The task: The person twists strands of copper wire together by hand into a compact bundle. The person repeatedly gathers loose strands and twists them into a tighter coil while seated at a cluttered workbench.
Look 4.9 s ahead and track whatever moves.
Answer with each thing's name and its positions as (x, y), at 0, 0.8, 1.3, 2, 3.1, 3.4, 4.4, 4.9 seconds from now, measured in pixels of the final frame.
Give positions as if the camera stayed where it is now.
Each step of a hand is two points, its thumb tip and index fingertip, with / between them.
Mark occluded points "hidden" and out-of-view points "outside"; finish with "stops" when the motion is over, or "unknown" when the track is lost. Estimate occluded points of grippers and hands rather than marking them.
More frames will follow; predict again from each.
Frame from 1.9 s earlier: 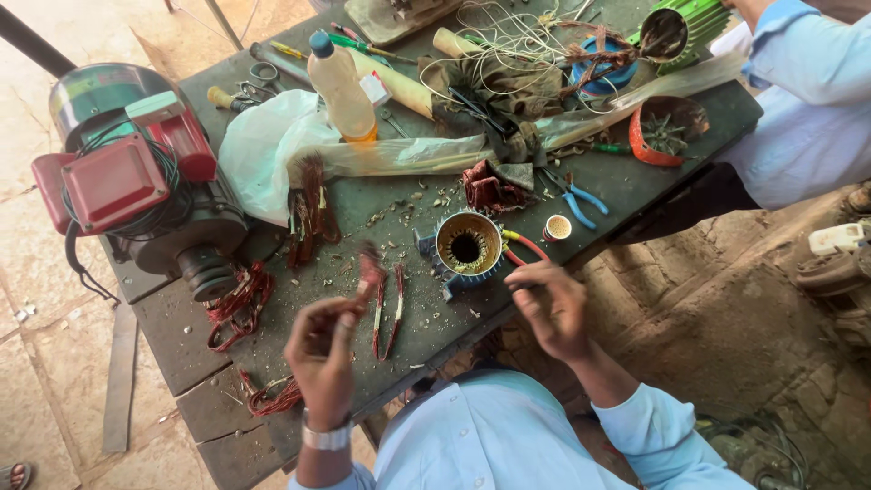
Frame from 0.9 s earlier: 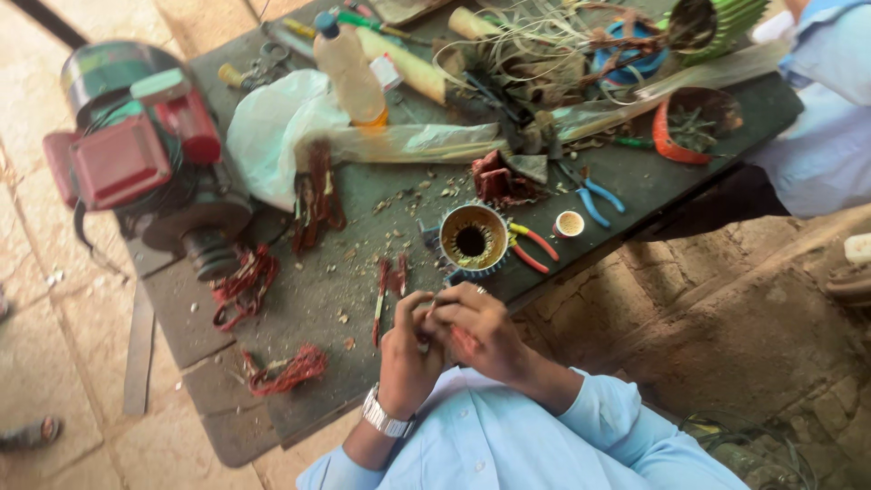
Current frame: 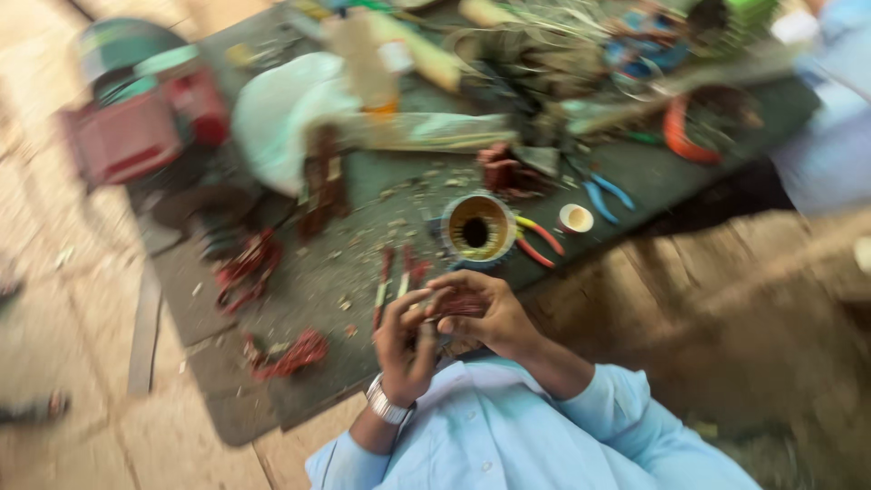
copper wire bundle: (446, 308) (351, 306) (334, 292) (361, 281) (396, 295) (402, 294) (378, 284) (408, 308)
left hand: (426, 324)/(422, 294) (367, 317)/(362, 308) (353, 306)/(346, 300) (375, 290)/(370, 291) (402, 304)/(400, 298) (405, 299)/(403, 304) (388, 288)/(387, 278) (411, 302)/(409, 298)
right hand: (450, 324)/(438, 290) (764, 173)/(784, 159) outside (702, 412)/(710, 400) (450, 329)/(440, 313) (437, 318)/(433, 302) (566, 279)/(559, 263) (460, 336)/(451, 330)

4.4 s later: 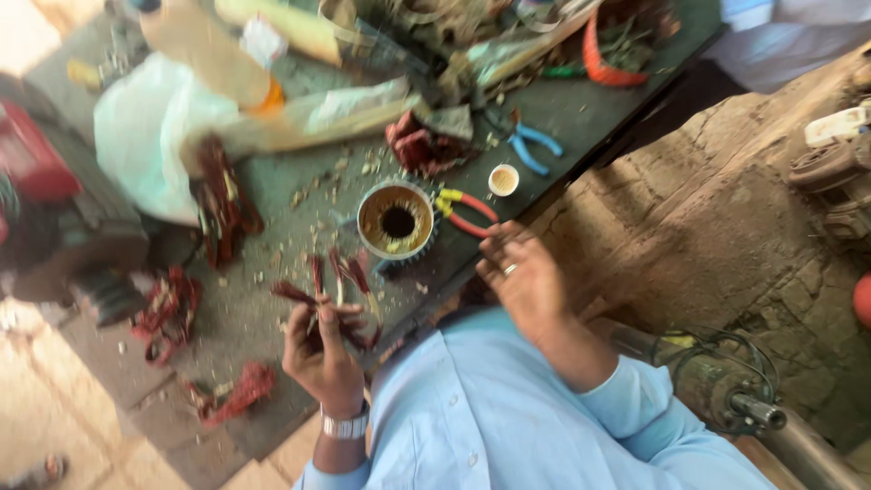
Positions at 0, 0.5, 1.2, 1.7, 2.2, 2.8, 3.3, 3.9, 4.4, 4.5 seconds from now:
copper wire bundle: (316, 310) (356, 324) (373, 331) (353, 358) (355, 354) (330, 374) (370, 347) (353, 331) (323, 326) (326, 328)
left hand: (327, 312)/(325, 300) (358, 318)/(355, 314) (383, 351)/(388, 344) (342, 375)/(349, 342) (358, 347)/(343, 336) (328, 365)/(333, 352) (354, 365)/(343, 311) (363, 334)/(359, 314) (350, 326)/(344, 310) (355, 328)/(351, 317)
right hand: (516, 248)/(505, 233) (417, 340)/(407, 335) (393, 349)/(378, 344) (372, 364)/(366, 361) (360, 347)/(357, 343) (335, 365)/(334, 363) (365, 317)/(361, 313) (513, 227)/(517, 211) (526, 336)/(493, 320) (459, 279)/(447, 261)

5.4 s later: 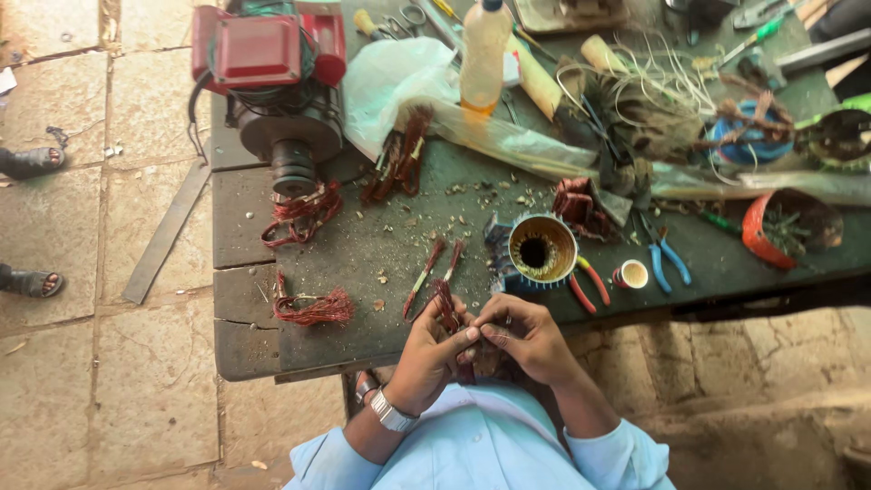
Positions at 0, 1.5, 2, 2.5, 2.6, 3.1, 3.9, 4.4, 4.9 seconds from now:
copper wire bundle: (452, 316) (457, 294) (468, 301) (457, 300) (456, 296) (459, 290) (443, 293) (441, 293) (452, 296)
left hand: (473, 330)/(463, 309) (453, 298)/(457, 294) (466, 309)/(467, 306) (429, 291)/(436, 287) (438, 294)/(445, 287) (463, 300)/(462, 294) (448, 302)/(432, 273) (448, 301)/(424, 270) (463, 305)/(455, 290)
right hand: (483, 330)/(480, 328) (509, 291)/(501, 274) (471, 300)/(476, 295) (485, 285)/(475, 281) (488, 284)/(479, 277) (487, 284)/(481, 285) (482, 284)/(481, 278) (476, 300)/(481, 289) (478, 298)/(476, 286)

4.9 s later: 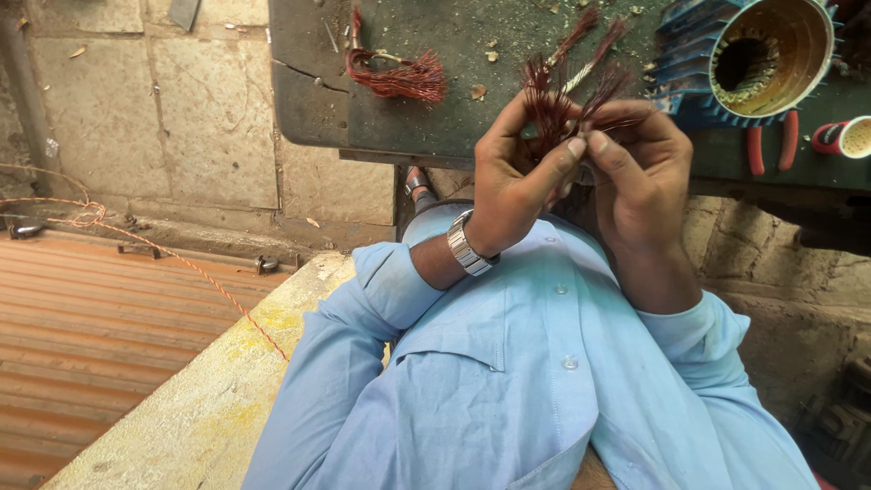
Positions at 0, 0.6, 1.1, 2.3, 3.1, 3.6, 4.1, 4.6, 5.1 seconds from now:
copper wire bundle: (561, 125) (551, 114) (566, 119) (542, 117) (525, 114) (530, 140) (519, 122) (534, 113) (548, 134)
left hand: (574, 142)/(569, 117) (559, 127)/(566, 113) (570, 137)/(575, 119) (587, 133)/(585, 104) (539, 115)/(544, 112) (546, 136)/(541, 130) (519, 107)/(521, 106) (558, 139)/(559, 110) (572, 148)/(573, 132)
right hand: (600, 136)/(603, 116) (584, 148)/(595, 132) (592, 139)/(590, 135) (587, 145)/(572, 133) (600, 140)/(601, 123) (553, 156)/(552, 141) (581, 138)/(581, 132) (674, 133)/(635, 61) (595, 138)/(597, 131)

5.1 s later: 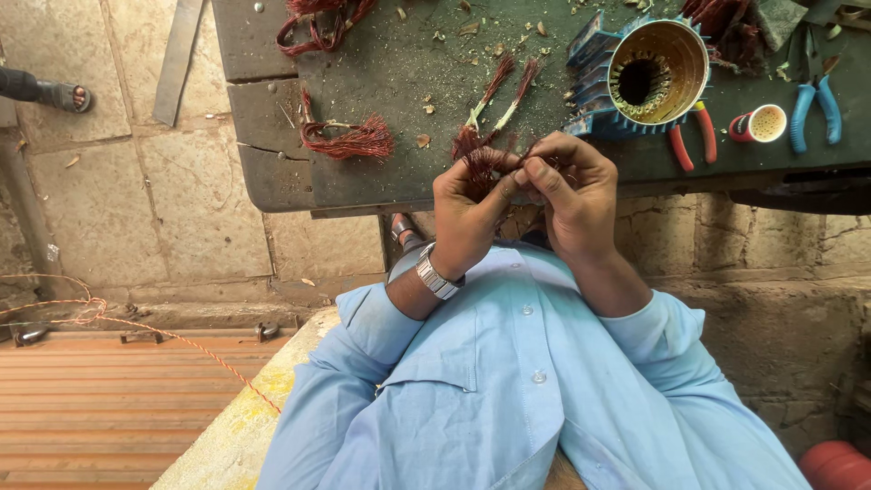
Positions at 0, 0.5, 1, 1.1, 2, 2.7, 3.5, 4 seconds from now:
copper wire bundle: (493, 166) (492, 168) (454, 179) (467, 166) (451, 157) (446, 185) (523, 243) (539, 269)
left hand: (518, 175)/(517, 161) (510, 181)/(507, 166) (469, 155)/(470, 152) (484, 159)/(483, 152) (464, 146)/(472, 149) (455, 182)/(459, 181) (523, 272)/(542, 256) (552, 295)/(559, 283)
right hand: (532, 164)/(533, 158) (527, 167)/(533, 164) (529, 160)/(526, 154) (515, 172)/(517, 147) (484, 150)/(482, 148) (491, 204)/(490, 205) (577, 288)/(570, 269) (559, 312)/(589, 295)

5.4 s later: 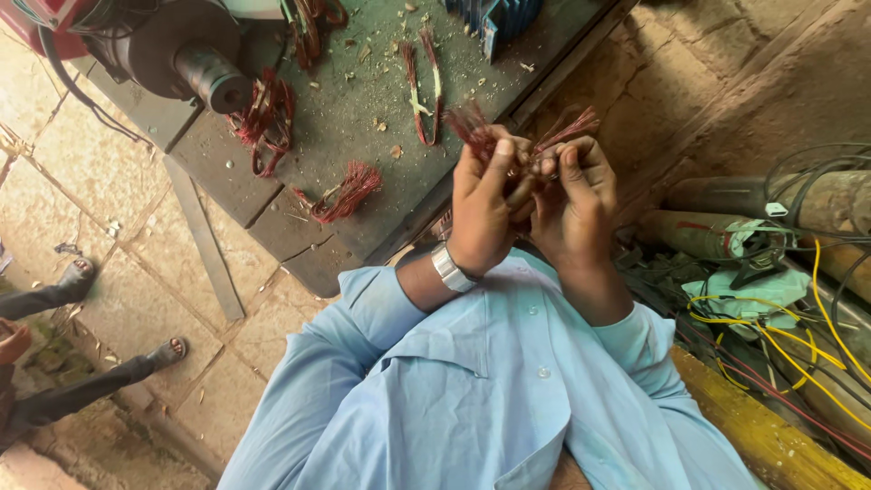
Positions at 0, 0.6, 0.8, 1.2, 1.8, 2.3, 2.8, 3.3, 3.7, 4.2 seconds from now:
copper wire bundle: (506, 152) (498, 162) (483, 159) (488, 162) (492, 155) (500, 150) (487, 153) (494, 175) (480, 154) (475, 160)
left hand: (507, 141)/(511, 137) (531, 166)/(530, 160) (510, 154)/(512, 150) (526, 161)/(527, 156) (522, 158)/(521, 153) (515, 162)/(520, 138) (512, 154)/(510, 153) (459, 122)/(496, 164) (503, 157)/(504, 164) (507, 157)/(507, 151)
right hand: (570, 148)/(566, 155) (547, 161)/(548, 160) (540, 157)/(538, 162) (541, 166)/(544, 148) (541, 154)/(540, 156) (559, 148)/(556, 144) (543, 156)/(541, 154) (523, 161)/(520, 161) (527, 154)/(524, 153) (528, 160)/(525, 160)

